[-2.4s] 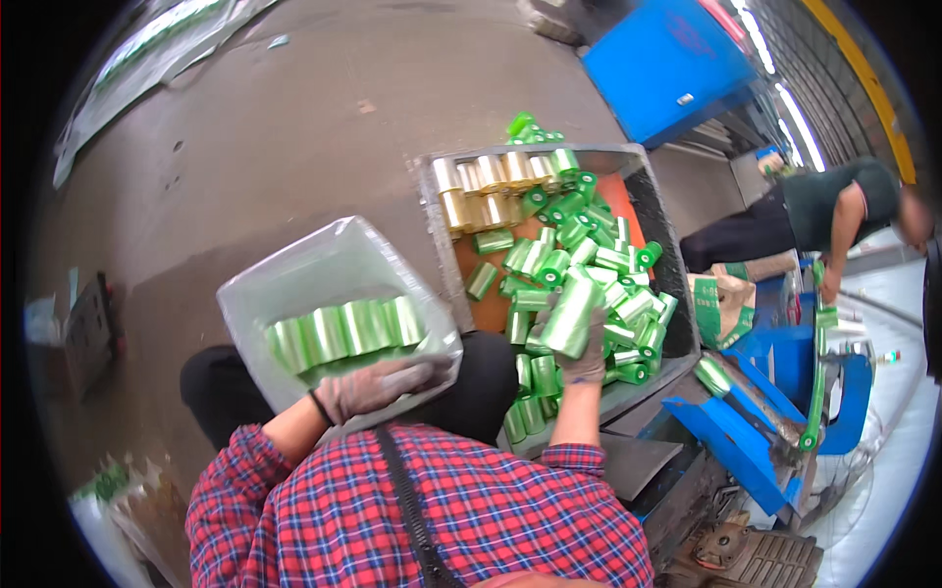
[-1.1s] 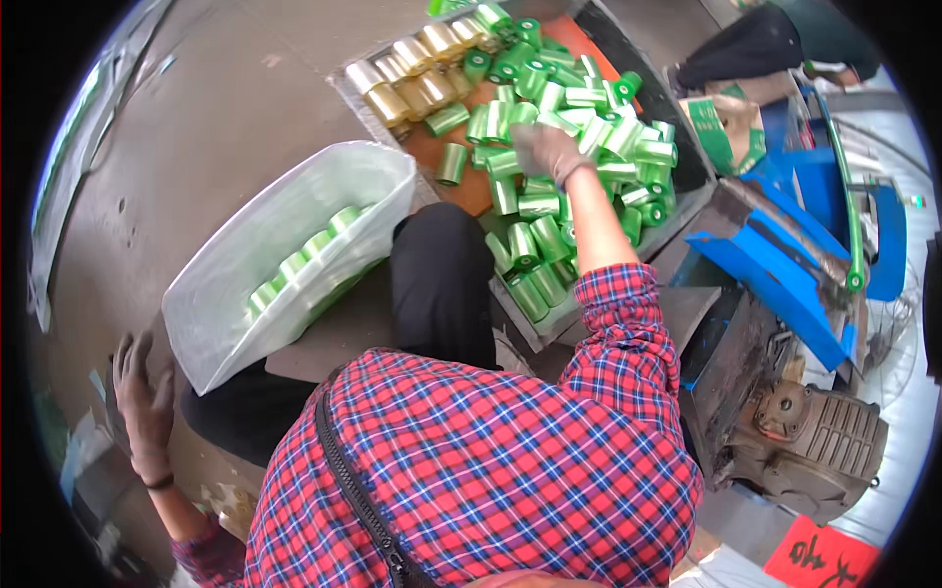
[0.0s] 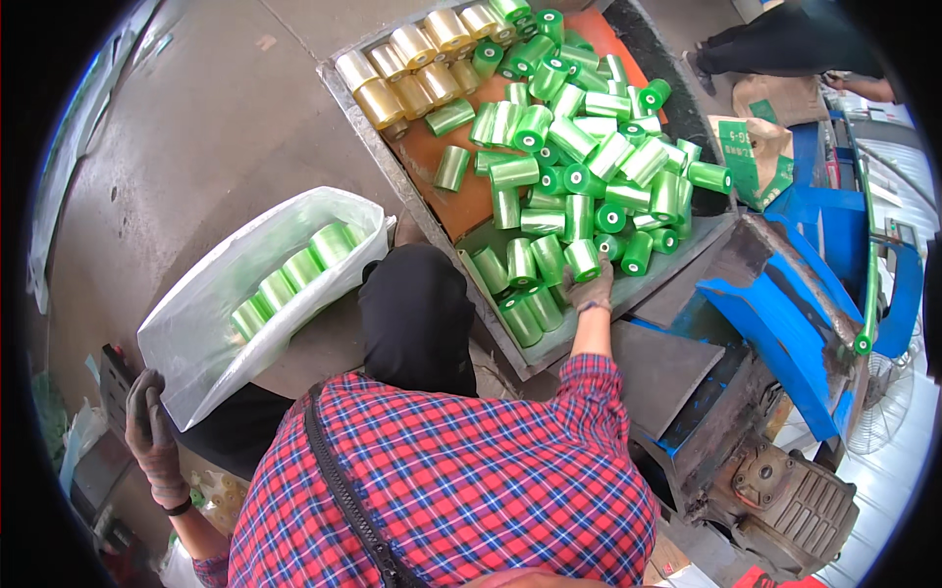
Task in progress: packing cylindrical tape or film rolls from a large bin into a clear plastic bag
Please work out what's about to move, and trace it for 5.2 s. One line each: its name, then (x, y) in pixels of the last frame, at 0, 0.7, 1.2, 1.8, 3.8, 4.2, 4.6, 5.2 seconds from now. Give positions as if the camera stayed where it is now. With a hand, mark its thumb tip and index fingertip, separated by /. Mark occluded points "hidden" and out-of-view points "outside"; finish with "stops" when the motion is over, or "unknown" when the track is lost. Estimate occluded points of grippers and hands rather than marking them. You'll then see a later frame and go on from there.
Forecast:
clear plastic bag: (265, 301) (283, 318) (277, 329) (273, 323) (252, 302) (265, 294) (265, 294) (302, 272)
light green film roll: (583, 260) (440, 87) (419, 91) stops
green film roll: hidden hidden hidden hidden (448, 148) (492, 148) (556, 238) (356, 220)
left hand: (151, 396)/(151, 377) (164, 396)/(167, 382) (156, 391)/(150, 379) (159, 385)/(150, 372) (188, 358)/(160, 331) (141, 326)/(146, 301) (271, 294)/(338, 272) (349, 393)/(348, 382)
right hand: (605, 254)/(584, 252) (429, 100)/(461, 82) (501, 125)/(528, 118) (441, 137)/(478, 104) (410, 89)/(424, 86) (492, 164)/(520, 148) (588, 219)/(541, 190) (329, 245)/(371, 203)

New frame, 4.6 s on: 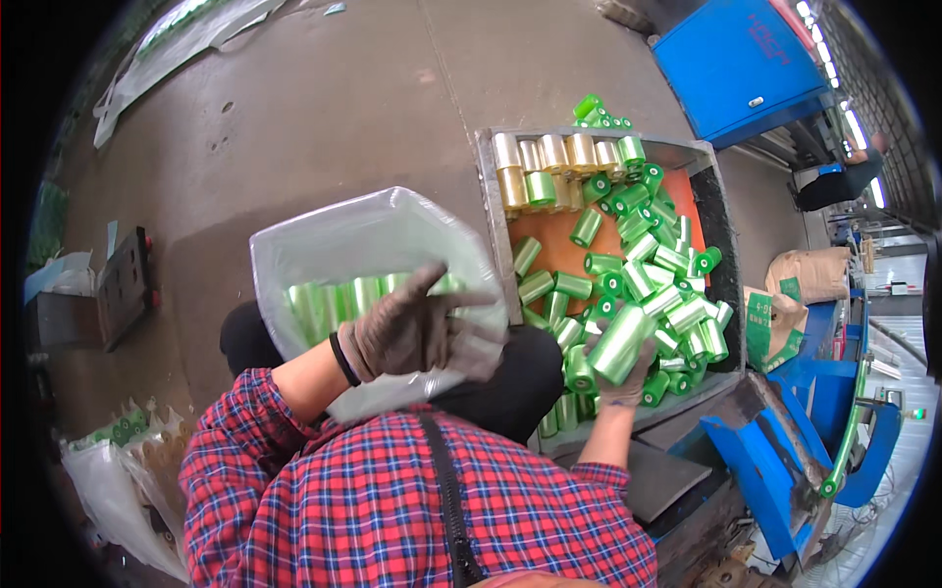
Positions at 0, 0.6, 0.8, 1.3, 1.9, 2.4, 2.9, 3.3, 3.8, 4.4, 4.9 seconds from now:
clear plastic bag: (375, 294) (398, 287) (396, 289) (379, 289) (379, 289) (379, 289) (379, 289) (384, 296) (364, 306) (364, 314) (392, 294)
green film roll: (621, 343) (457, 267) (459, 267) (457, 278) stops
green film roll: hidden hidden hidden hidden (597, 295) (409, 294) (420, 281) (417, 287) (417, 287) (417, 287) hidden
green film roll: hidden hidden hidden hidden hidden (556, 358) (597, 362) (359, 297) (380, 300) (380, 300) hidden
green film roll: hidden hidden hidden hidden hidden hidden hidden hidden hidden (567, 332) (379, 294)
left hand: (426, 289)/(474, 301) (407, 407)/(406, 398) (419, 398)/(408, 383) (218, 308)/(214, 243) (504, 246)/(557, 182) (387, 330)/(407, 257) (410, 329)/(410, 295) (374, 406)/(367, 400) (349, 381)/(342, 377) (360, 345)/(348, 345) (395, 386)/(399, 379)
right hand: (653, 334)/(620, 304) (421, 277)/(469, 260) (438, 272)/(485, 257) (525, 236)/(534, 216) (594, 314)/(624, 284) (533, 353)/(563, 367) (621, 369)/(589, 338) (345, 301)/(368, 276) (582, 253)/(577, 262) (583, 339)/(552, 330) (360, 290)/(396, 252)

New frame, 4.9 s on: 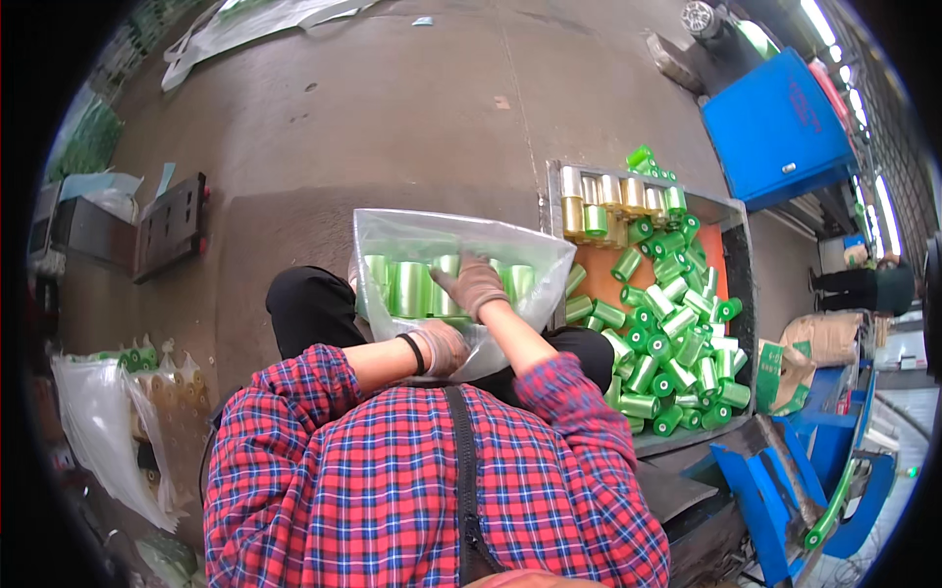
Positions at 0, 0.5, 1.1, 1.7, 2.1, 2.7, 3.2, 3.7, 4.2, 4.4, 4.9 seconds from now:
clear plastic bag: (456, 287) (459, 288) (456, 276) (452, 296) (447, 295) (452, 288) (448, 273) (457, 281) (429, 313) (429, 313) (411, 306)
left hand: (448, 365)/(450, 361) (422, 324)/(421, 266) (368, 319)/(386, 253) (439, 321)/(455, 258) (438, 316)/(454, 254) (405, 309)/(420, 254) (340, 274)/(336, 211) (343, 262)/(356, 235) (240, 277)/(234, 254) (234, 263)/(228, 241) (251, 244)/(248, 222)
right hand: (433, 273)/(468, 250) (451, 320)/(445, 258) (575, 279)/(603, 218) (565, 280)/(574, 255) (560, 279)/(572, 253) (580, 267)/(592, 248) (437, 294)/(443, 256) (382, 312)/(371, 260) (622, 215)/(618, 218) (573, 311)/(579, 322) (556, 344)/(557, 347)

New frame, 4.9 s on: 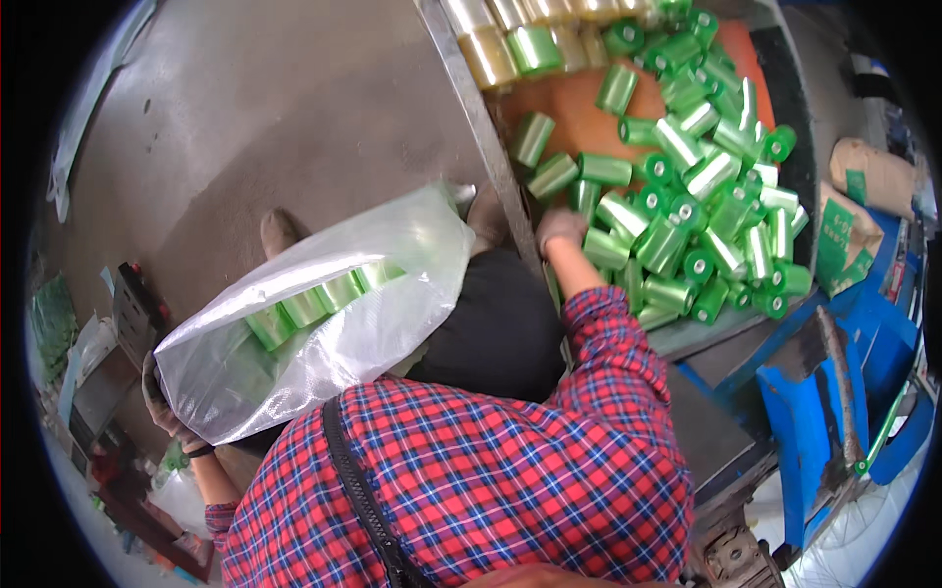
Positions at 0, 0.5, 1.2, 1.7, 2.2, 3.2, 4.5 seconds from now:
clear plastic bag: (316, 323) (331, 287) (347, 260) (321, 308) (321, 308) (336, 262) (340, 283)
green film roll: hidden (629, 314) (285, 290) (268, 321) (268, 321) (268, 321) hidden
green film roll: hidden hidden hidden hidden (555, 154) (319, 292) (407, 238)
left hand: (161, 378)/(147, 358) (333, 457)/(294, 376) (235, 357)/(207, 318) (177, 367)/(159, 352) (168, 358)/(155, 342) (370, 391)/(360, 375) (266, 365)/(272, 288)
right hand: (547, 229)/(551, 229) (664, 337)/(634, 272) (263, 293)/(308, 242) (554, 113)/(584, 114) (558, 151)/(554, 152) (315, 282)/(361, 228) (584, 235)/(577, 243)

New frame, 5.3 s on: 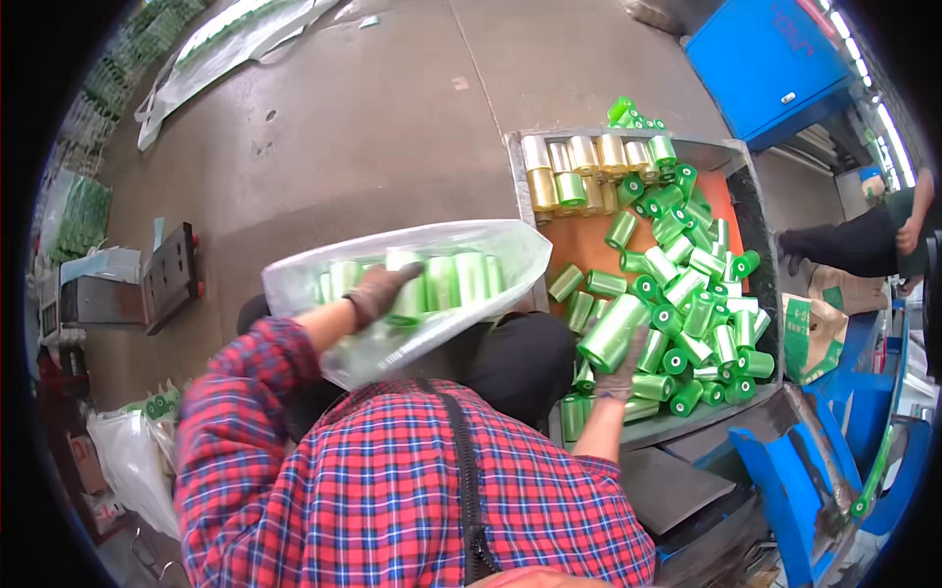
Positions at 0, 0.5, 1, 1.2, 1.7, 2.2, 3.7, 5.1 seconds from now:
clear plastic bag: (409, 294) (423, 273) (430, 278) (434, 283) (407, 283) (414, 282) (399, 274) (402, 295)
green film roll: (405, 284) (363, 284) hidden hidden hidden hidden hidden hidden
green film roll: (614, 332) (395, 280) (418, 284) (418, 288) (379, 279) hidden hidden hidden
left hand: (424, 289)/(402, 270) (426, 363)/(422, 346) (411, 320)/(412, 248) (410, 324)/(409, 250) (326, 304)/(320, 288) (337, 294)/(347, 284) (362, 330)/(378, 279) (452, 358)/(491, 332)
right hand: (645, 331)/(618, 312) (387, 274)/(429, 241) (440, 313)/(425, 243) (441, 316)/(426, 244) (510, 275)/(541, 246) (537, 259)/(537, 267) (628, 223)/(632, 227) (578, 298)/(560, 242)

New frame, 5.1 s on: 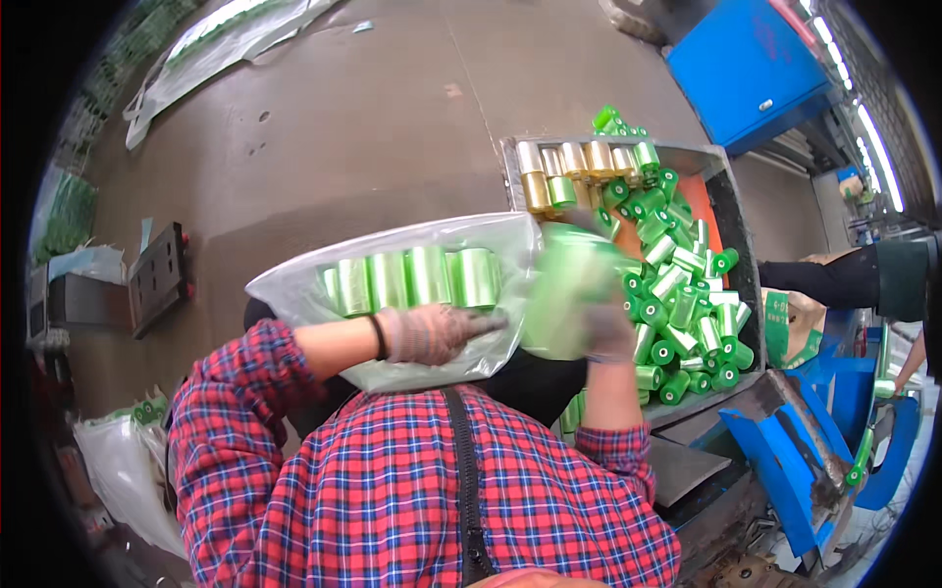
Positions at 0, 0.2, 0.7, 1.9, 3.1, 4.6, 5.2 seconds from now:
clear plastic bag: (405, 294) (406, 291) (408, 257) (408, 276) (427, 283) (393, 284) (403, 275)
green film roll: (567, 290) (387, 301) (325, 276) (342, 279) hidden hidden hidden
left hand: (460, 351)/(493, 325) (350, 316)/(362, 287) (304, 243)/(306, 232) (246, 268)/(250, 220) (335, 308)/(350, 226) (385, 382)/(376, 374) (290, 317)/(308, 249)
right hand: (585, 279)/(560, 235) (440, 315)/(443, 241) (328, 283)/(379, 245) (633, 313)/(604, 298) (561, 220)/(569, 198) (486, 269)/(467, 235) (524, 279)/(519, 212)

